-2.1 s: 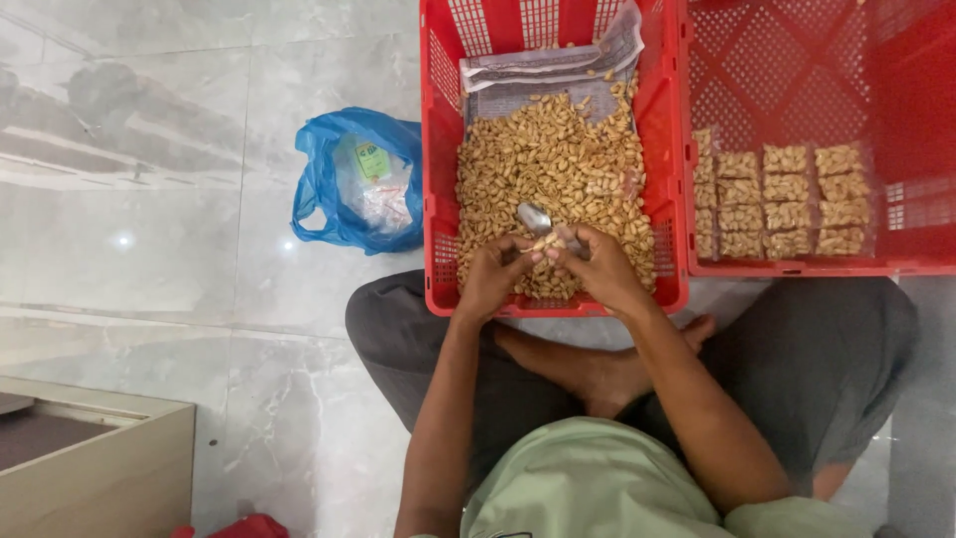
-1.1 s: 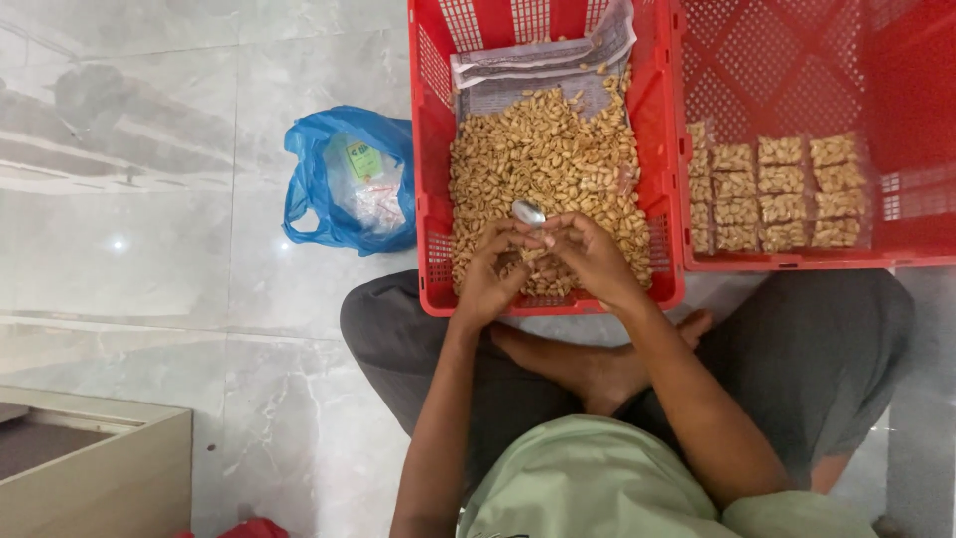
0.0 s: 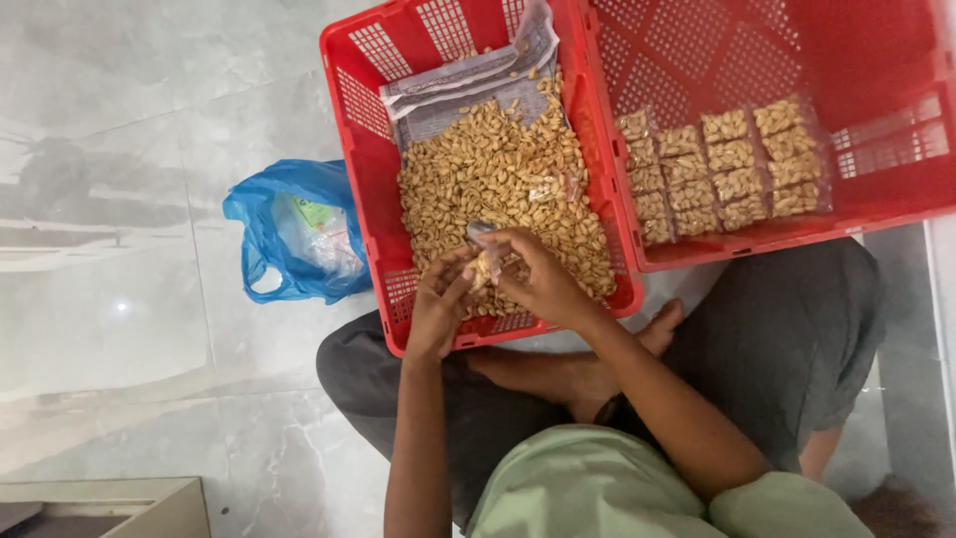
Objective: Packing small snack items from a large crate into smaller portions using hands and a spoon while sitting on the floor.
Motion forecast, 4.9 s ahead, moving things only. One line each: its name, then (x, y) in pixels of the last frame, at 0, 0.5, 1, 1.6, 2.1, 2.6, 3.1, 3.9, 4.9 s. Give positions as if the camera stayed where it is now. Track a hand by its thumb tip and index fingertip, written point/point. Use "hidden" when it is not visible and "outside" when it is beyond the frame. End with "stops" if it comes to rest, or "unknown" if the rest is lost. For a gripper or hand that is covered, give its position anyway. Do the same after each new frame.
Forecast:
small clear packet filled with snacks: (482, 269) (481, 264) (483, 262) (491, 254) (491, 270) (485, 266) (487, 279) (493, 280) (658, 113)
left hand: (471, 271)/(469, 250) (481, 275)/(472, 258) (459, 253)/(483, 256) (484, 271)/(478, 257) (456, 252)/(487, 264) (485, 276)/(479, 260) (487, 276)/(482, 270) (491, 280)/(489, 268) (486, 285)/(487, 275)
right hand: (494, 273)/(483, 237) (492, 264)/(489, 246) (494, 268)/(494, 258) (503, 249)/(503, 235) (497, 266)/(494, 255) (496, 266)/(495, 251) (493, 270)/(489, 259) (496, 273)/(495, 259) (686, 101)/(684, 99)

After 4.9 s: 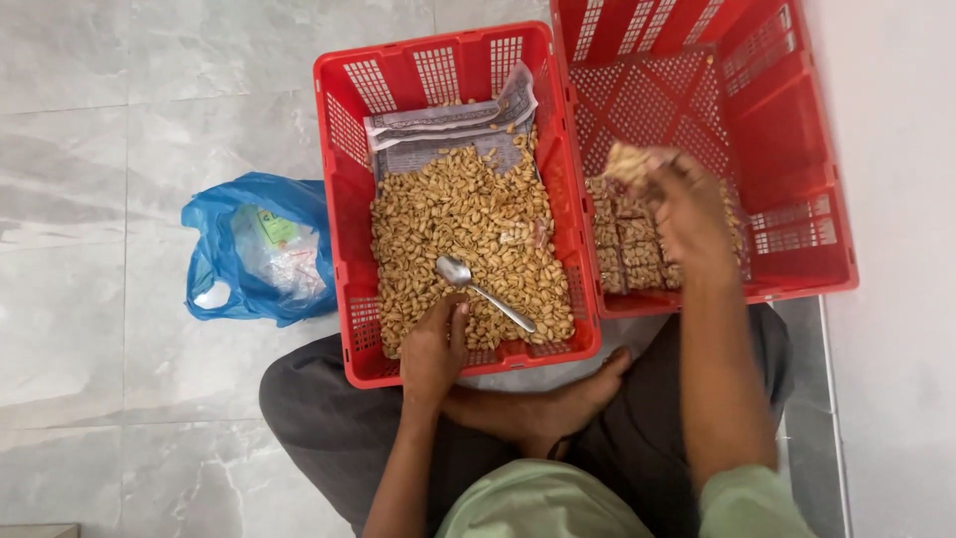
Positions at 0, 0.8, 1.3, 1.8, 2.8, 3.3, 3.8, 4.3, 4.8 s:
small clear packet filled with snacks: (633, 164) (647, 160) (646, 158) (639, 186) stops
small empty clear plastic pouch: hidden hidden hidden hidden hidden hidden (286, 289) (443, 328) (456, 332)
left hand: (463, 308)/(462, 298) (468, 308)/(465, 304) (467, 303)/(465, 301) (465, 296)/(464, 302) (482, 292)/(482, 288) (283, 297)/(302, 288) (287, 292)/(286, 287) (412, 324)/(417, 323) (431, 319)/(430, 307)

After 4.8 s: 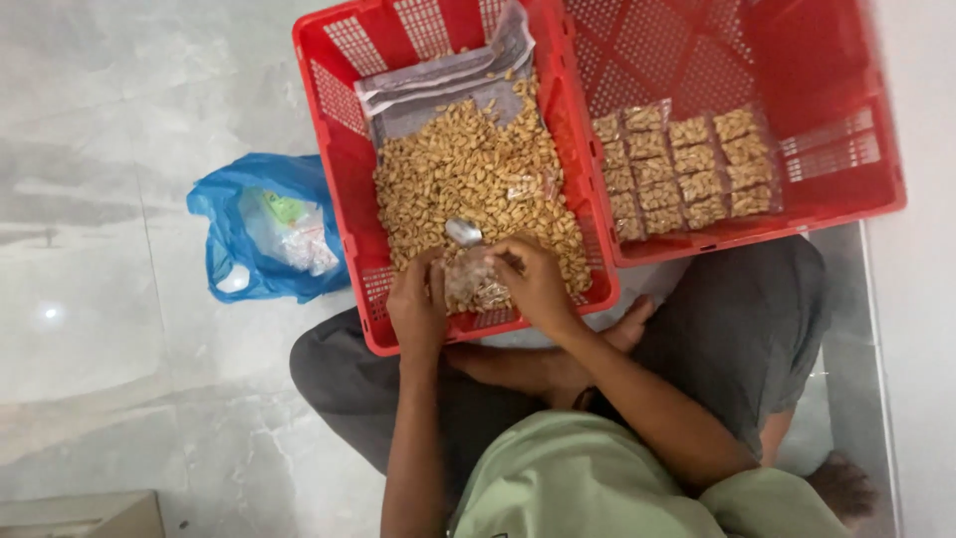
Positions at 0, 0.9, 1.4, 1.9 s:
left hand: (442, 264)/(440, 253) (479, 265)/(477, 258) (468, 264)/(473, 258) (464, 269)/(465, 257)

